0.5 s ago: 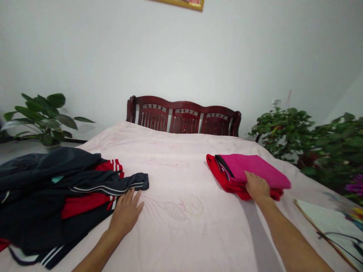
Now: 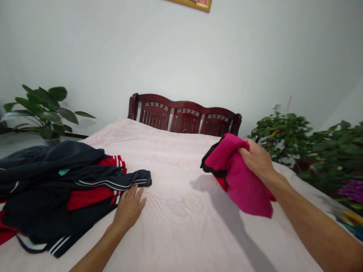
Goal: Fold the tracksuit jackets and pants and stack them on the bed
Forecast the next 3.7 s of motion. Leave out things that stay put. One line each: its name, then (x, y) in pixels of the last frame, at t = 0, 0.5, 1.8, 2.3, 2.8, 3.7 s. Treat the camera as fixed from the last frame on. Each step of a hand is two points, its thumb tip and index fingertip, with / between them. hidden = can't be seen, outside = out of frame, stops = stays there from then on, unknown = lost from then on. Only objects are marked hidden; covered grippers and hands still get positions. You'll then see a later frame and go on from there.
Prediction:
magenta and black tracksuit jacket: (238, 174) (202, 190) (229, 199) (180, 187) (173, 208) (180, 199)
left hand: (144, 197)/(143, 187) (136, 190)/(140, 186) (199, 210)/(191, 189) (143, 149)/(143, 155) (123, 169)/(114, 158) (118, 185)/(127, 188)
right hand: (240, 146)/(240, 144) (217, 168)/(218, 172) (258, 201)/(255, 195) (241, 211)/(241, 205) (226, 207)/(219, 190) (219, 169)/(216, 172)

